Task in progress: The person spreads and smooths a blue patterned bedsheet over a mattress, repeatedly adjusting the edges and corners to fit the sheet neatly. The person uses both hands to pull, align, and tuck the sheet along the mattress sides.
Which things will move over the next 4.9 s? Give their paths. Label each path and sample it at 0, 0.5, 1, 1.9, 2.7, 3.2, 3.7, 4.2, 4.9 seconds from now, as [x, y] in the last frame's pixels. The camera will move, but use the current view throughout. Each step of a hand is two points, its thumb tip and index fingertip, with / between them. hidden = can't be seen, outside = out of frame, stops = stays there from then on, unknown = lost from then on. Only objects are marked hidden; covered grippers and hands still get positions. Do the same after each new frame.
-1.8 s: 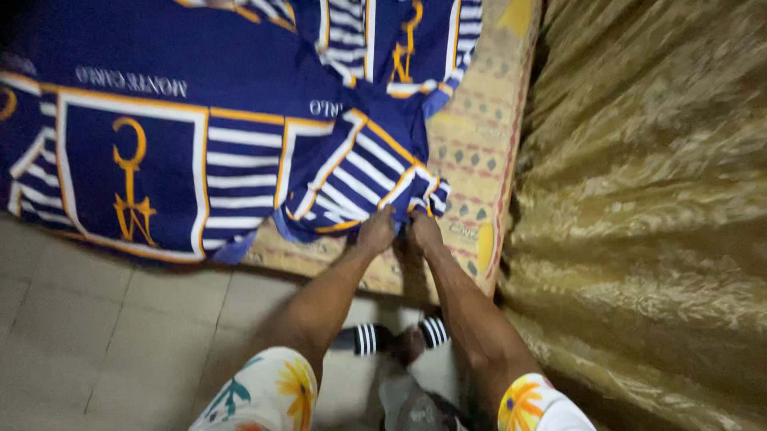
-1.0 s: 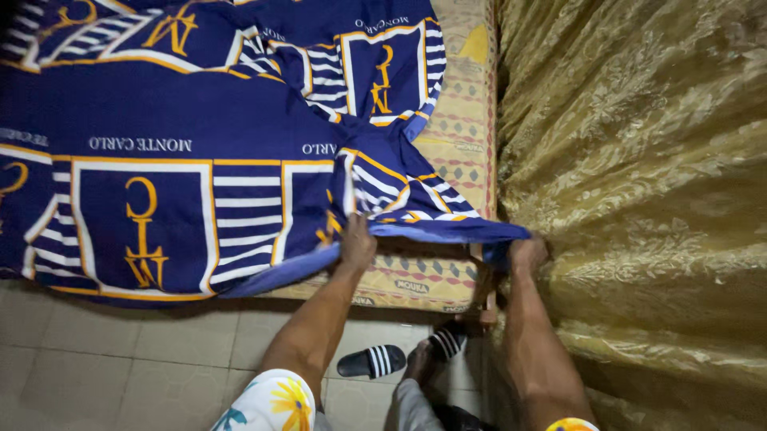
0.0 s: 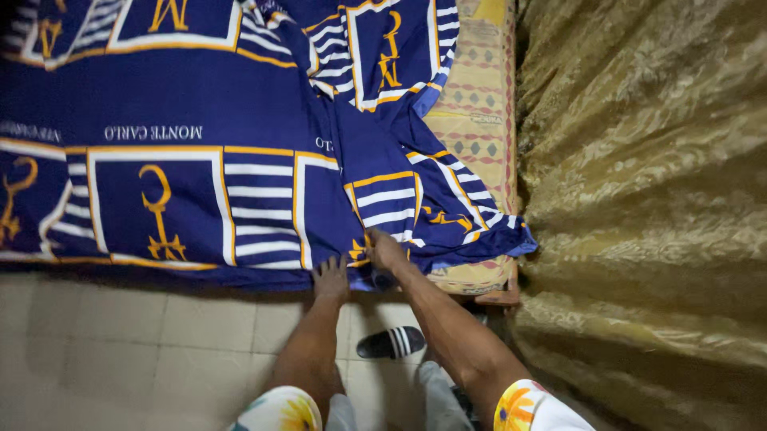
blue patterned bedsheet: [240, 132] [262, 171] [286, 180] [352, 175] [346, 184] [334, 187] [421, 185] [415, 174] [415, 150]
left hand: [346, 276]/[342, 252] [325, 310]/[325, 311] [400, 215]/[395, 197] [456, 189]/[460, 173] [467, 246]/[462, 240] [465, 238]/[470, 231] [526, 229]/[517, 227] [493, 234]/[496, 224] [514, 153]/[510, 137]
right hand: [366, 250]/[366, 232] [387, 284]/[389, 286] [418, 203]/[430, 178] [474, 195]/[484, 180] [474, 237]/[476, 230] [530, 242]/[536, 242] [559, 232]/[568, 235] [537, 218]/[555, 207] [547, 126]/[558, 113]

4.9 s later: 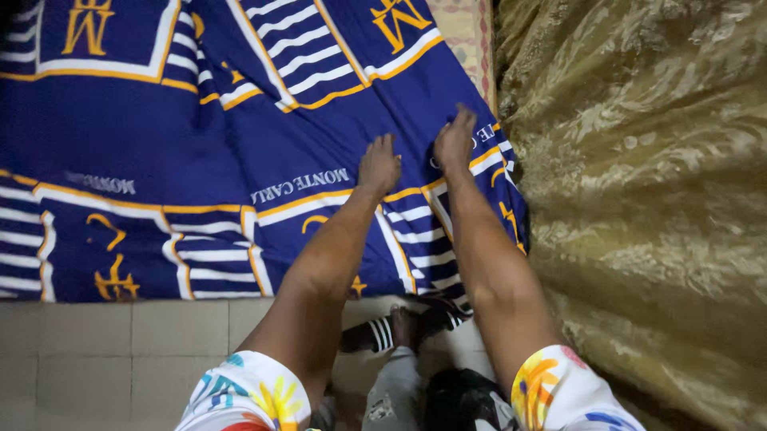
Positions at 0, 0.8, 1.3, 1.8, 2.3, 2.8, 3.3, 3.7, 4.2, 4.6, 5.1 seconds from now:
blue patterned bedsheet: [246, 150] [258, 120] [231, 111] [246, 130] [267, 123] [271, 137] [271, 121] [281, 102] [285, 98] [306, 123] [236, 124]
left hand: [399, 158]/[390, 137] [407, 161]/[396, 130] [403, 155]/[395, 133] [309, 69]/[285, 53] outside [303, 81]/[301, 79] [362, 42]/[361, 28] [304, 173]/[281, 164] [329, 270]/[317, 254] [345, 280]/[348, 268] [297, 320]/[289, 297]
right hand: [449, 125]/[460, 106] [478, 110]/[501, 104] [451, 99]/[475, 81] [375, 74]/[399, 64] [475, 2]/[479, 7] [371, 84]/[382, 77] [455, 23]/[464, 16] [366, 96]/[372, 99] [398, 170]/[418, 166] [402, 253]/[404, 250] [303, 289]/[316, 274]

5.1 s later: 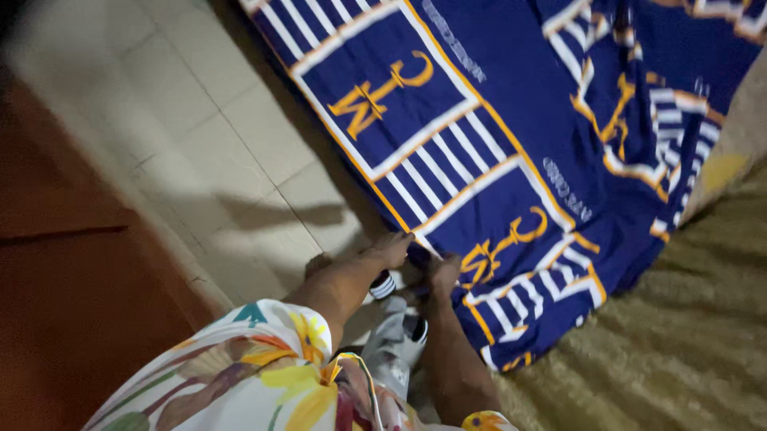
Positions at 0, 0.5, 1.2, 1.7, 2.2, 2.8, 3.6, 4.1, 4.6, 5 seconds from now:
blue patterned bedsheet: [527, 138] [485, 40] stops
left hand: [404, 254]/[412, 236] [309, 143]/[314, 128] outside outside outside outside outside outside outside outside
right hand: [435, 248]/[449, 249] [314, 131]/[321, 136] outside outside outside outside outside outside outside outside

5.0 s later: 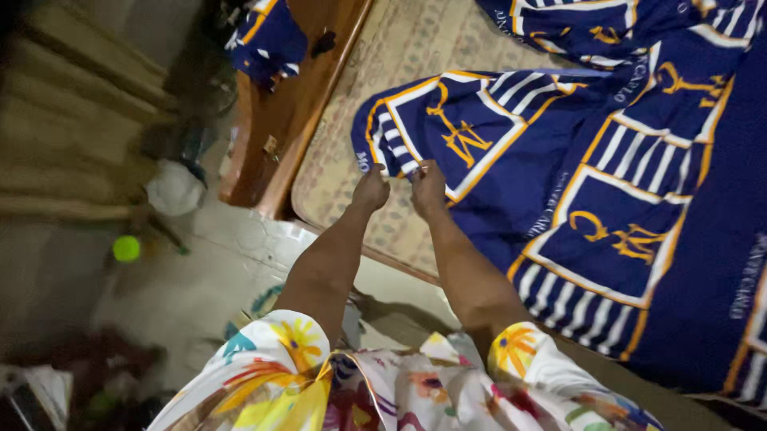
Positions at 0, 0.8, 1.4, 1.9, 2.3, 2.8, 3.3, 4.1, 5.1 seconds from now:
blue patterned bedsheet: [599, 180] [530, 192] [523, 181] [508, 215] [525, 230] [507, 224] [471, 201] [511, 230] [455, 205]
left hand: [385, 184]/[380, 167] [366, 170]/[370, 159] [332, 179]/[333, 173] [307, 195]/[320, 197] [344, 203]/[346, 196] [317, 172]/[321, 172] [279, 189]/[274, 186] [342, 194]/[345, 177] [314, 120]/[312, 120]
right hand: [415, 174]/[418, 170] [386, 184]/[390, 168] [325, 198]/[330, 202] [331, 238]/[339, 231] [351, 246]/[354, 242] [345, 227]/[364, 213] [303, 251]/[310, 234] [404, 261]/[411, 267] [339, 197]/[343, 196]

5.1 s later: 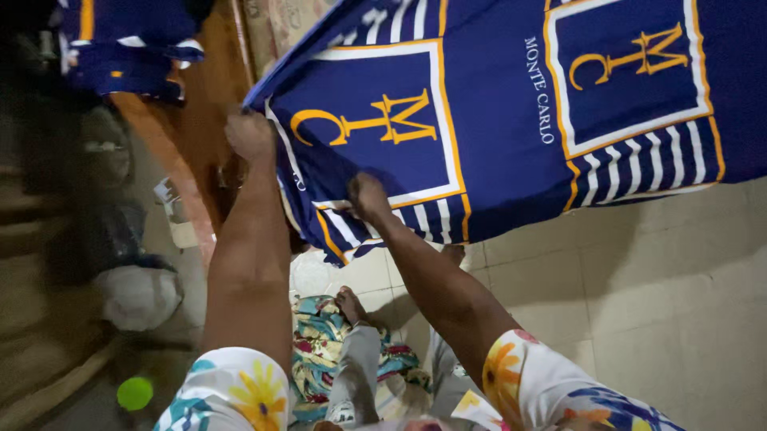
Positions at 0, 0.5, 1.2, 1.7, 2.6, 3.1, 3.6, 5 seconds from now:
blue patterned bedsheet: [503, 114] [502, 121] [489, 126] [512, 130] [491, 117] [494, 106] [493, 100] [628, 34]
left hand: [262, 116]/[259, 117] [289, 141]/[264, 125] [312, 143]/[281, 114] [318, 213]/[315, 207] [491, 214]/[500, 198] [467, 180]/[463, 177] [464, 192]/[462, 189] [605, 198]/[600, 188]
right hand: [351, 189]/[353, 185] [370, 150]/[384, 127] [351, 139]/[358, 105] [426, 205]/[435, 196] [518, 207]/[519, 208] [542, 218]/[532, 220] [548, 203]/[525, 196] [640, 197]/[629, 202]

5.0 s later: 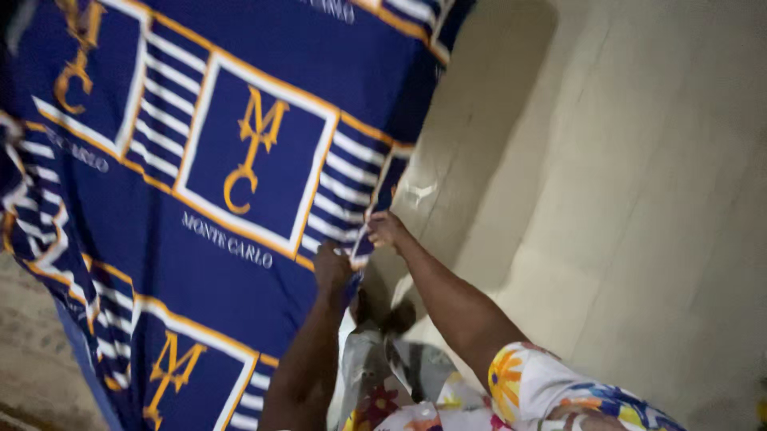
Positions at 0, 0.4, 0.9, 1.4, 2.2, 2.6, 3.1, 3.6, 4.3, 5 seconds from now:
blue patterned bedsheet: [204, 192] [193, 59] [193, 59] outside [282, 1] [191, 85] stops
left hand: [344, 247]/[335, 244] [386, 125]/[375, 118] [416, 40]/[406, 39] [439, 7]/[427, 1] outside outside [493, 115]/[478, 131] [484, 232]/[469, 241] [329, 399]/[325, 396] [173, 429]/[153, 428]
right hand: [362, 220]/[364, 225] [381, 108]/[384, 112] [447, 40]/[447, 43] outside outside outside [494, 112]/[496, 116] [458, 229]/[453, 229] [281, 392]/[282, 395] [165, 418]/[167, 418]

